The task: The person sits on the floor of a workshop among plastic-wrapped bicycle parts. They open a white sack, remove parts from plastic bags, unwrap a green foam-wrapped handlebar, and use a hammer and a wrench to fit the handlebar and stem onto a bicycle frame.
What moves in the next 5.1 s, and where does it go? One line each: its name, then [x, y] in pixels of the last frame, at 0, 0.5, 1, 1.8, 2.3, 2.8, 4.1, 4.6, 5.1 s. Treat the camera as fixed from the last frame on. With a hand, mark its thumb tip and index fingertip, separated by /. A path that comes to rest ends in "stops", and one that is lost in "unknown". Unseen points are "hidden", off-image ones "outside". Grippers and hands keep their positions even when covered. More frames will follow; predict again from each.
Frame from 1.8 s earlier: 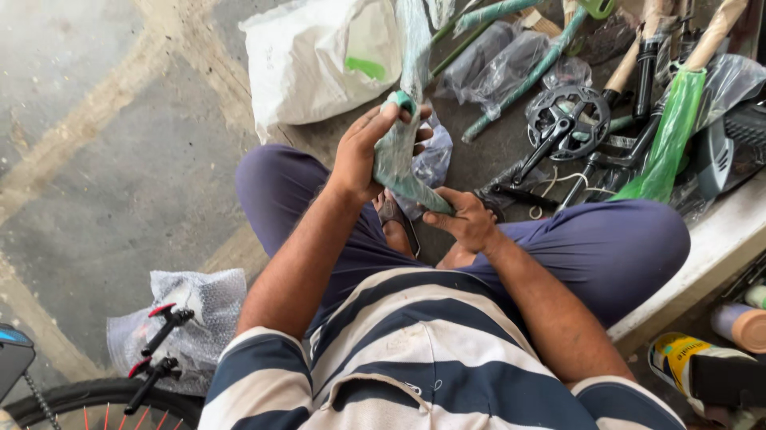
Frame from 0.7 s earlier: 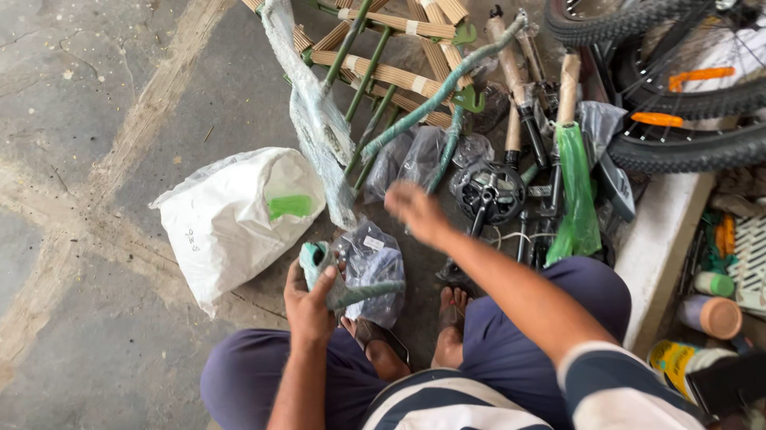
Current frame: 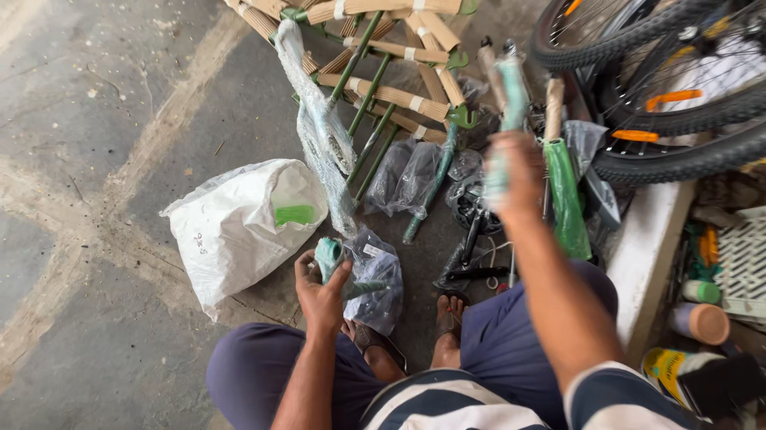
short angled bicycle stem in green wrap: [336, 275] [328, 268] [330, 278] [308, 261] [301, 261] [305, 263] [310, 263] [286, 263] [282, 259]
long curved handlebar in green wrap: [510, 119] [732, 281] [578, 258] [493, 241] [463, 278] [455, 281] [453, 292] [436, 281] [436, 265]
left hand: [347, 264]/[321, 252] [341, 263]/[315, 248] [344, 270]/[317, 254] [322, 261]/[296, 242] [318, 260]/[288, 246] [323, 263]/[292, 243] [329, 268]/[296, 238] [311, 271]/[268, 233] [306, 266]/[241, 226]
right hand: [504, 139]/[501, 137] outside [666, 143]/[661, 115] [567, 333]/[570, 309] [547, 357]/[546, 327] [545, 368]/[540, 338] [532, 389]/[528, 338] [530, 362]/[515, 313] [526, 348]/[518, 297]

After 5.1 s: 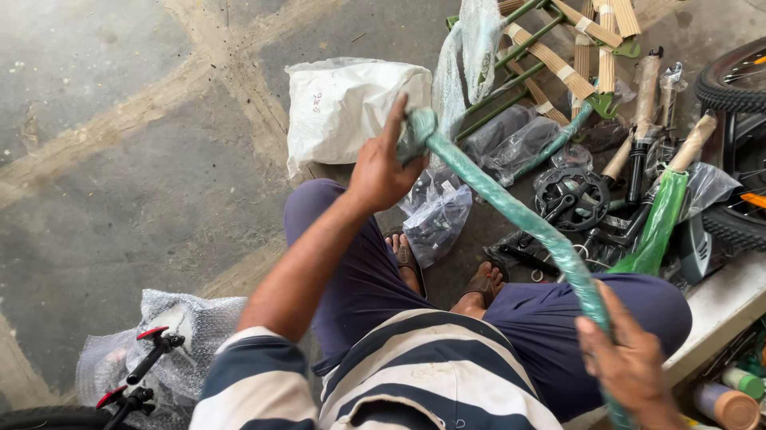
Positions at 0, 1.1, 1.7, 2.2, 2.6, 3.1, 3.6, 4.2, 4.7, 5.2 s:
short angled bicycle stem in green wrap: [410, 139] [411, 133] [410, 146] [373, 151] [408, 204] [427, 245] [430, 243] [433, 249] [436, 251] [434, 244]
long curved handlebar in green wrap: [527, 220] [523, 216] [520, 243] [565, 237] [491, 272] [461, 260] stops
left hand: [423, 157]/[398, 89] [430, 152]/[420, 132] [427, 163]/[412, 129] [385, 147]/[363, 118] [400, 177]/[419, 149] [434, 202]/[456, 198] [438, 196]/[458, 203] [449, 212]/[457, 210] [452, 215]/[458, 212] [452, 254]/[452, 211]
right hand: [578, 326]/[590, 282] [568, 309]/[567, 267] [571, 351]/[572, 315] [612, 346]/[627, 311] [481, 270]/[479, 263] [473, 233]/[466, 205] [471, 244]/[479, 216] [476, 241]/[479, 238] [455, 268]/[459, 267] [471, 241]/[470, 228]

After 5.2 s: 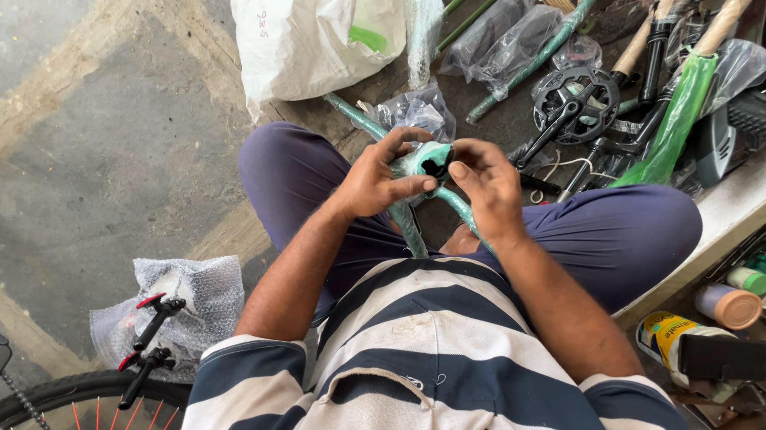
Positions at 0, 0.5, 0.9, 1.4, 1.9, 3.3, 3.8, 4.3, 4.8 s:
short angled bicycle stem in green wrap: [413, 177] [421, 182] [416, 178] [413, 181] [408, 183] [372, 176] [306, 47] [303, 30] [308, 32]
long curved handlebar in green wrap: [445, 195] [445, 195] [445, 195] [445, 195] [445, 195] [436, 173] [521, 114] [479, 110] [480, 125]
left hand: [432, 186]/[430, 136] [443, 202]/[456, 142] [437, 188]/[424, 151] [438, 174]/[427, 140] [419, 183]/[406, 159] [382, 143]/[376, 132] [318, 20]/[294, 6] [320, 18]/outside [328, 31]/outside
right hand: [455, 169]/[453, 153] [446, 162]/[434, 159] [454, 179]/[457, 167] [440, 180]/[435, 178] [433, 182]/[423, 179] [486, 246]/[490, 221] [587, 274]/[603, 247] [590, 285]/[599, 257] [593, 289]/[601, 263]

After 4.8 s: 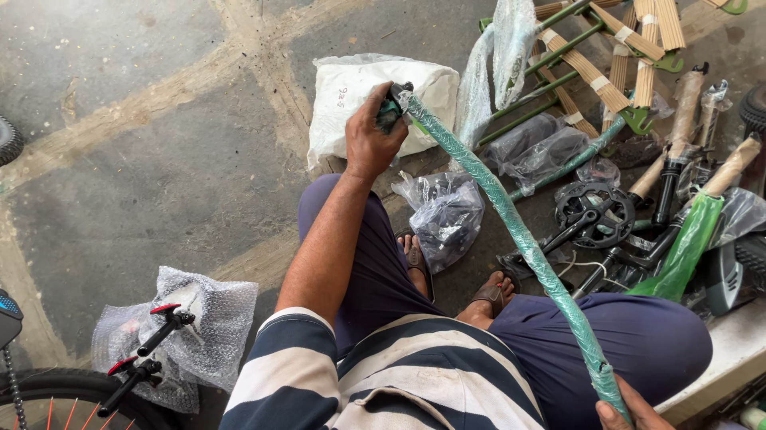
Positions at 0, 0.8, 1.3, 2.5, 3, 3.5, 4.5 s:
short angled bicycle stem in green wrap: [387, 117] [408, 126] [432, 138] [461, 178] [458, 178] [445, 177] [333, 136]
long curved handlebar in green wrap: [511, 217] [516, 226] [509, 217] [480, 178] [479, 174] [468, 173] [337, 138]
left hand: [402, 119]/[389, 82] [418, 134]/[412, 90] [436, 151]/[421, 95] [466, 195]/[476, 145] [477, 214]/[463, 156] [471, 199]/[450, 169] [356, 157]/[343, 134]
right hand: [603, 399]/[612, 374] [597, 397]/[609, 366] [563, 377]/[579, 343] [507, 329]/[509, 299] [521, 329]/[508, 299] [519, 322]/[545, 310] [656, 359]/[687, 358]

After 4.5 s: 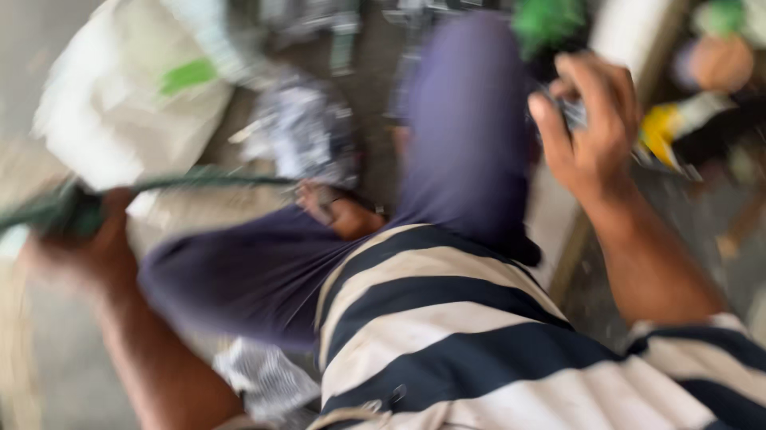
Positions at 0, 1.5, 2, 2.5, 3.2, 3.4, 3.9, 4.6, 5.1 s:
short angled bicycle stem in green wrap: [72, 213] [128, 189] [150, 189] [72, 189] [116, 166] [112, 171] [116, 183] [119, 183] [112, 189]
long curved handlebar in green wrap: [96, 197] [185, 180] [155, 190] [177, 173] [232, 180] [232, 187] [237, 196] [237, 191] [226, 190]
hammer with wooden handle: hidden outside hidden hidden [385, 74] [235, 209] [211, 218] [222, 226] [219, 222]
left hand: [124, 199]/[81, 196] [166, 176]/[140, 184] [203, 174]/[155, 165] [215, 172]/[166, 169] [206, 178]/[212, 169] [210, 184]/[212, 186] [228, 188]/[217, 195] [225, 189]/[218, 191] [219, 186]/[210, 195]
right hand: [537, 97]/[562, 68] [608, 168]/[620, 158] [729, 182]/[735, 187] unknown

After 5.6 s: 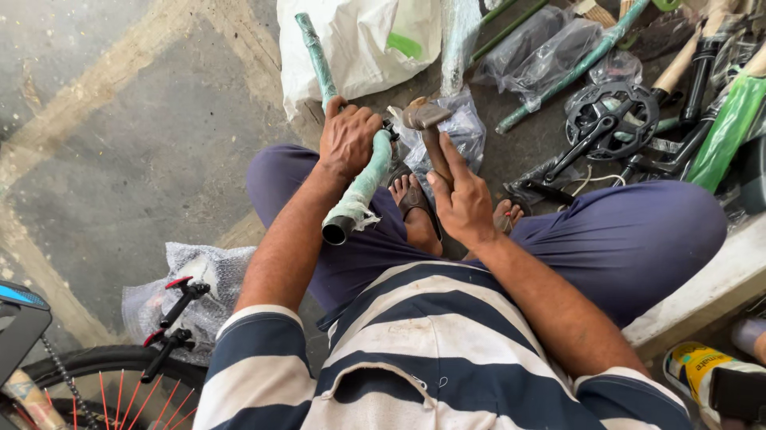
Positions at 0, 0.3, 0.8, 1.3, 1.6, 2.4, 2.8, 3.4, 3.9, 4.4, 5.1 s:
short angled bicycle stem in green wrap: [323, 74] [298, 76] [316, 103] [343, 113] [353, 113] [371, 127] [379, 131] [380, 118] [413, 188] [421, 216] [414, 225]
long curved handlebar in green wrap: [382, 140] [366, 126] [344, 94] [353, 97] [365, 104] [379, 110] [388, 117] [387, 114] [389, 100] [397, 140] [398, 153]
hammer with wooden handle: [433, 146] [484, 118] [546, 153] [547, 164] [547, 171] stops
left hand: [371, 128]/[370, 131] [378, 132]/[358, 122] [368, 107]/[349, 99] [375, 110]/[366, 99] [382, 115]/[374, 101] [367, 93]/[389, 117] [371, 96]/[392, 124] [394, 133]/[367, 87] [390, 122]/[390, 82] [406, 165]/[402, 116] [400, 180]/[398, 129]
right hand: [429, 175]/[441, 132] [478, 150]/[498, 107] [552, 170]/[550, 148] [499, 144]/[512, 115] [482, 175]/[510, 179] [493, 196]/[507, 208] [491, 212]/[513, 225] [489, 228]/[484, 245] [423, 114]/[413, 122] [408, 154]/[413, 150] [410, 162]/[415, 159]

